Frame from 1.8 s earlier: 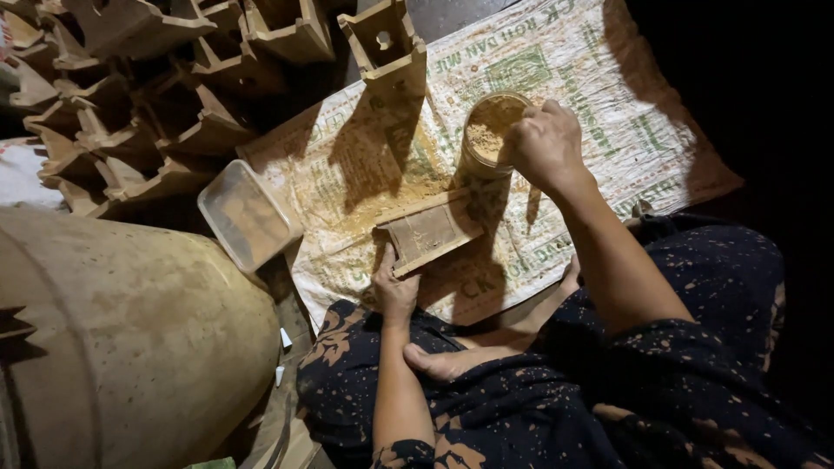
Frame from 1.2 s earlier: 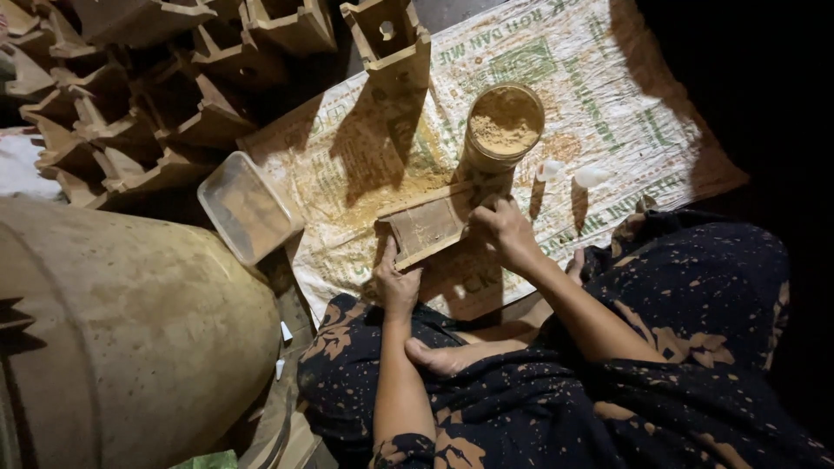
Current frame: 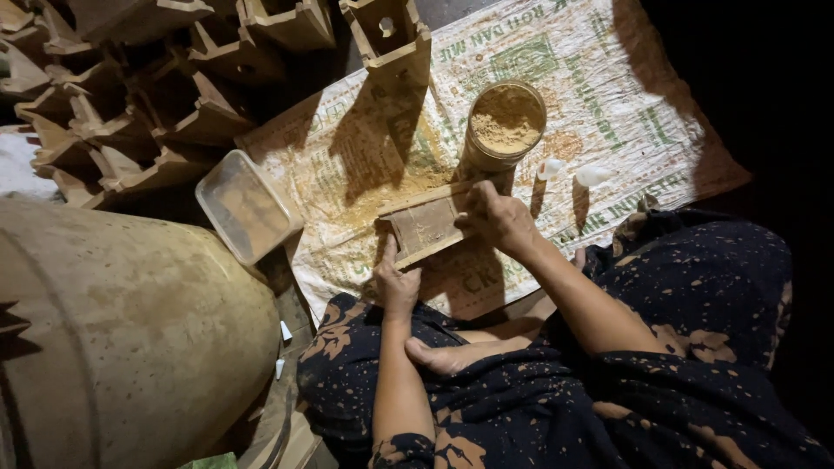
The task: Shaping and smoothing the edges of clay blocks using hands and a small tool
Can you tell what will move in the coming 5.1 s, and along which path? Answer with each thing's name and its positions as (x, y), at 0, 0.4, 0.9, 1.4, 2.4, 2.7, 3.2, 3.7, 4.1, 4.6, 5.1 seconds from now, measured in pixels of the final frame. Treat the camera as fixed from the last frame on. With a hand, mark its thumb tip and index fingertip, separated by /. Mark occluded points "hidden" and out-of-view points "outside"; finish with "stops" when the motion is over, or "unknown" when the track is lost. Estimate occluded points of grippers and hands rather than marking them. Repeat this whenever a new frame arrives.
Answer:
small white glue bottle: (593, 176) (593, 176) (593, 176) (598, 185) (429, 273) (427, 275) (426, 279) (426, 279) (431, 274) (439, 268) (446, 263)
right hand: (461, 217)/(471, 198) (461, 221)/(472, 200) (574, 199)/(607, 187) (579, 179)/(592, 173) (434, 273)/(432, 266) (433, 276)/(430, 268) (429, 279)/(427, 271) (426, 279)/(425, 271) (434, 272)/(432, 267) (443, 266)/(440, 260) (450, 263)/(448, 257)

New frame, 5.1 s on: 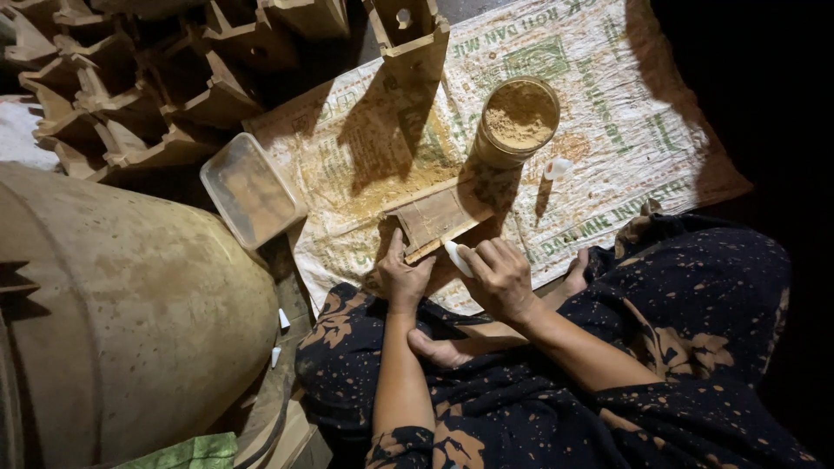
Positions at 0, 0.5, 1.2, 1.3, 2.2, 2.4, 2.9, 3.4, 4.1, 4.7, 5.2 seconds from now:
hollow four-sided tan block: (437, 218) (434, 218) (434, 218) (434, 217) (431, 220) (431, 220) (428, 221) (430, 221) (393, 212) (414, 213) (400, 209)
small white glue bottle: (459, 258) (465, 252) (480, 246) (482, 243) (493, 238) (496, 238) (505, 233) (524, 225) (616, 194) (605, 179) (592, 183)
left hand: (436, 259)/(399, 229) (436, 253)/(397, 227) (436, 252)/(396, 227) (436, 251)/(397, 228) (429, 257)/(397, 230) (426, 257)/(398, 232) (427, 259)/(397, 233) (427, 259)/(395, 232) (418, 235)/(380, 207) (448, 232)/(406, 167) (377, 258)/(391, 223)
right hand: (462, 258)/(461, 251) (465, 254)/(471, 246) (479, 242)/(483, 238) (482, 241)/(485, 237) (489, 235)/(494, 232) (491, 234)/(497, 231) (499, 228)/(506, 227) (522, 226)/(524, 219) (593, 196)/(612, 187) (587, 185)/(599, 177) (582, 191)/(588, 177)

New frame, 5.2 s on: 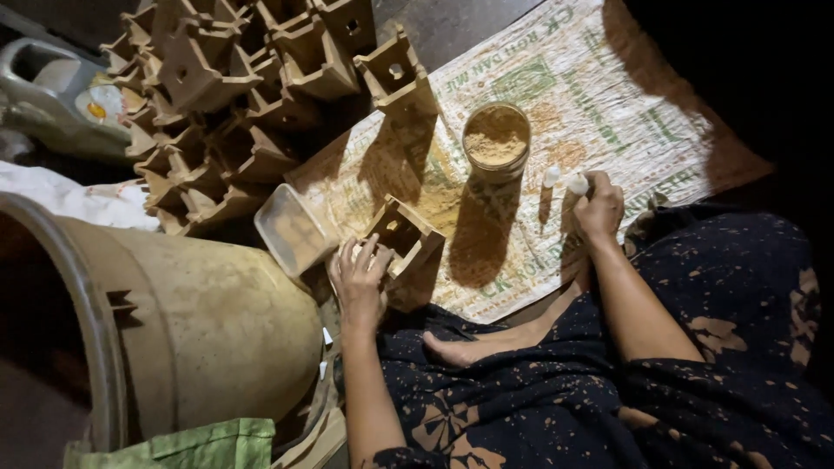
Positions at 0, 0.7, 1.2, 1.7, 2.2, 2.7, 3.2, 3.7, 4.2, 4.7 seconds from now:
hollow four-sided tan block: (397, 238) (377, 249) (376, 248) (376, 231) (382, 227) (389, 225) (379, 245) (391, 245) stops
left hand: (383, 285)/(389, 252) (356, 247)/(353, 250) (352, 250)/(347, 254) (382, 246)/(378, 243) (405, 243)/(375, 229) (405, 255)/(337, 217) (410, 252)/(339, 255) (426, 252)/(356, 252) (428, 253)/(364, 252) (427, 251)/(364, 251)
right hand: (581, 196)/(583, 181) (598, 197)/(606, 169) (595, 191)/(605, 167) (600, 184)/(605, 159) (498, 152)/(489, 154) (502, 152)/(509, 152) (429, 217)/(435, 221) (433, 224)/(436, 222) (431, 231)/(432, 226) (430, 225)/(432, 216)

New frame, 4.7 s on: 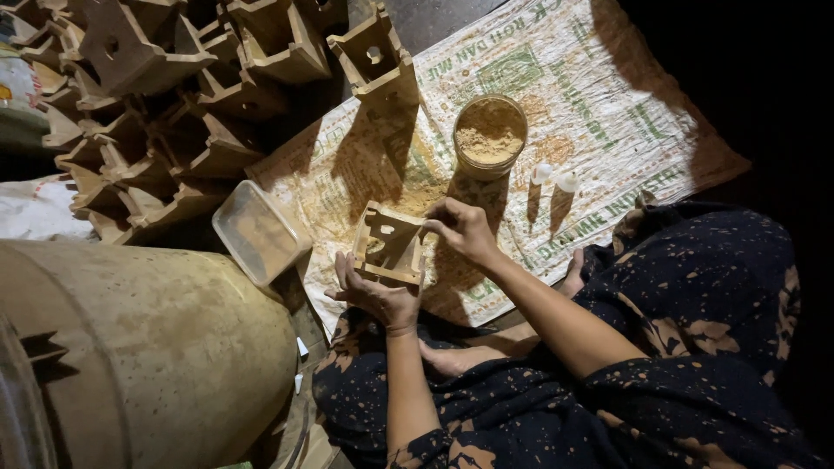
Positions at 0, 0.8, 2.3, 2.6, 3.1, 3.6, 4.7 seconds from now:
hollow four-sided tan block: (390, 245) (390, 248) (413, 258) (412, 251) (411, 250) (412, 245) (406, 241)
left hand: (424, 253)/(357, 254) (423, 252)/(352, 252) (429, 294)/(380, 228) (422, 286)/(377, 221) (420, 283)/(382, 214) (423, 281)/(381, 214) (423, 279)/(370, 217)
right hand: (423, 223)/(425, 214) (428, 216)/(425, 213) (469, 148)/(475, 145) (416, 220)/(415, 213) (397, 219)/(400, 218) (396, 218)/(393, 210) (419, 177)/(414, 166)

